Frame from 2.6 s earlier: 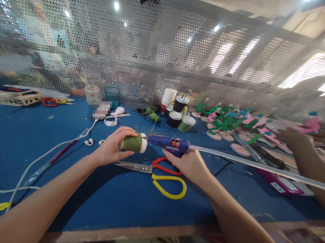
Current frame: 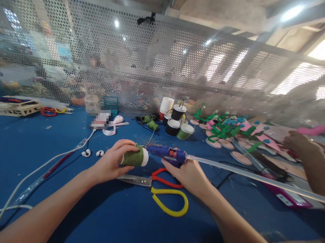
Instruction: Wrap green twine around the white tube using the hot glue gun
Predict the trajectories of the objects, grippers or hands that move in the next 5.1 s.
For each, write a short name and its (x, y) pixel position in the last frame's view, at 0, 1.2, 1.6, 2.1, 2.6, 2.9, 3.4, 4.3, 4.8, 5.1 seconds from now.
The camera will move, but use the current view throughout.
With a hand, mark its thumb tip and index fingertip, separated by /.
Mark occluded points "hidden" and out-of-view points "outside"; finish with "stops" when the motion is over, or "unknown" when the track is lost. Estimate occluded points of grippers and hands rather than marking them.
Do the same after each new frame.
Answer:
white tube wrapped in green twine: (135, 157) (132, 152) (134, 156) (132, 151) (127, 143) (138, 157) (146, 169) (143, 168) (146, 173) (147, 171)
blue hot glue gun: (168, 154) (170, 157) (170, 153) (170, 143) (164, 148) (163, 155) stops
left hand: (132, 163)/(139, 151) (131, 160)/(134, 145) (133, 163)/(137, 148) (132, 159)/(135, 145) (129, 151)/(127, 135) (136, 165)/(142, 151) (138, 174)/(152, 169) (144, 175)/(143, 154) (146, 185)/(146, 160) (145, 185)/(147, 160)
right hand: (164, 159)/(164, 162) (166, 163)/(162, 165) (165, 159)/(163, 161) (163, 151)/(168, 150) (164, 150)/(172, 155) (158, 141)/(153, 145) (152, 137)/(146, 159) (159, 139)/(159, 144) (156, 139)/(161, 147) (153, 141)/(159, 149)

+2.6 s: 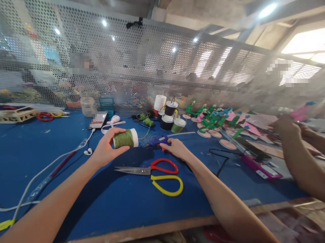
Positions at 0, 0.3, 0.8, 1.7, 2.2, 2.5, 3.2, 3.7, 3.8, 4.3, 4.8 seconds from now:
white tube wrapped in green twine: (125, 139) (137, 150) (145, 159) (142, 159) (145, 163) (146, 161) (147, 159) (140, 151) (140, 151) (138, 148) (141, 152)
left hand: (128, 145)/(125, 132) (135, 158)/(140, 144) (138, 165)/(150, 158) (143, 164)/(141, 147) (145, 172)/(144, 152) (145, 172)/(145, 151) (144, 169)/(147, 152) (137, 158)/(139, 147) (136, 158)/(139, 148) (140, 155)/(136, 140) (144, 158)/(141, 143)
right hand: (160, 144)/(167, 147) (153, 134)/(149, 139) (148, 131)/(144, 152) (153, 132)/(154, 136) (151, 132)/(156, 139) (149, 135)/(155, 141) (146, 139)/(153, 145) (151, 130)/(152, 146) (148, 135)/(148, 148) (145, 140)/(146, 145) (147, 142)/(152, 145)

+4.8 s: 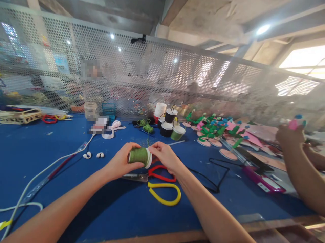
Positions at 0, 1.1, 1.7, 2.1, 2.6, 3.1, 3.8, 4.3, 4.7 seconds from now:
white tube wrapped in green twine: (140, 157) (144, 172) (136, 155) (131, 150) (127, 147) (129, 148) (131, 151) stops
blue hot glue gun: hidden hidden (161, 149) (166, 141) (159, 150) (159, 151) (160, 149) stops
left hand: (143, 163)/(141, 148) (145, 179)/(149, 162) (139, 161)/(137, 146) (135, 156)/(132, 143) (132, 150)/(128, 141) (132, 152)/(129, 140) (133, 157)/(134, 144) stops
right hand: (146, 148)/(151, 150) (142, 148)/(141, 146) (165, 157)/(163, 154) (162, 148)/(165, 152) (156, 157)/(162, 164) (156, 157)/(160, 163) (157, 155)/(162, 160) stops

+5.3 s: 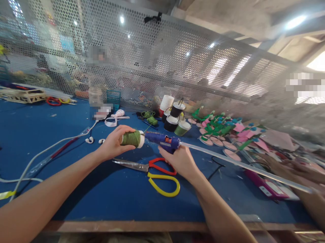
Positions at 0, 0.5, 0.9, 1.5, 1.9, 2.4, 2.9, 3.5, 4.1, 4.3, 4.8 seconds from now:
white tube wrapped in green twine: (133, 139) (131, 137) (130, 136) (130, 135) (131, 136) (133, 140) (136, 142) (132, 138) (137, 141) (139, 145) (144, 153)
left hand: (134, 145)/(135, 131) (134, 144)/(133, 130) (133, 142)/(131, 128) (133, 141)/(131, 128) (134, 143)/(132, 129) (134, 146)/(137, 133) (135, 149)/(139, 136) (133, 145)/(135, 132) (135, 148)/(140, 136) (138, 152)/(143, 140) (144, 162)/(149, 143)
right hand: (160, 147)/(165, 154) (159, 148)/(161, 153) (159, 149)/(162, 156) (159, 150)/(162, 157) (160, 149)/(162, 155) (161, 147)/(164, 153) (160, 146)/(165, 151) (160, 143)/(162, 144) (164, 141)/(169, 145) (160, 131)/(156, 136) (151, 135)/(151, 138)

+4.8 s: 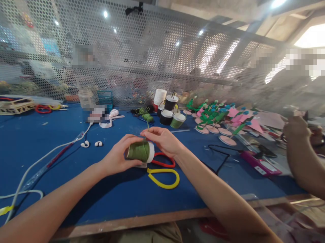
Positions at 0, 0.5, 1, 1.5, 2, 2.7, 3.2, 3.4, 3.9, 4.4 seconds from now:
white tube wrapped in green twine: (140, 151) (140, 153) (142, 154) (143, 153) (142, 152) (139, 146) (136, 140) (136, 142) (139, 152) (141, 157)
left hand: (141, 161)/(144, 141) (142, 159)/(141, 143) (144, 165)/(145, 145) (144, 164)/(146, 145) (144, 163)/(145, 143) (142, 154)/(140, 137) (139, 149)/(134, 132) (138, 150)/(135, 135) (140, 158)/(139, 143) (142, 165)/(143, 148)
right hand: (145, 133)/(145, 136) (151, 125)/(155, 131) (146, 128)/(151, 134) (145, 131)/(149, 137) (144, 133)/(149, 138) (147, 130)/(149, 137) (145, 141)/(146, 146) (149, 133)/(148, 138) (144, 116)/(135, 129) (134, 106)/(130, 121)

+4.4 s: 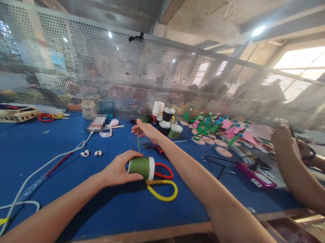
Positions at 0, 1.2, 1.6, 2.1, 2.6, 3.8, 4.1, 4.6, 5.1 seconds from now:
white tube wrapped in green twine: (141, 167) (135, 153) (132, 151) (129, 148) (129, 147) (132, 149) (133, 152) (132, 150) (130, 148)
blue hot glue gun: (151, 146) (160, 146) (161, 137) (161, 147) (160, 150) (162, 149) (161, 147) (163, 149) (161, 151)
left hand: (142, 175)/(144, 158) (137, 161)/(136, 145) (134, 157)/(132, 142) (131, 155)/(129, 140) (131, 154)/(128, 140) (131, 156)/(132, 142) (131, 158)/(135, 146) (132, 157)/(133, 143) (131, 154)/(129, 140)
right hand: (136, 118)/(131, 131) (166, 152)/(164, 149) (159, 147)/(162, 146) (156, 154)/(161, 162) (157, 156)/(156, 157) (159, 155)/(159, 155) (159, 153)/(159, 156) (159, 155)/(160, 155) (158, 157)/(158, 156)

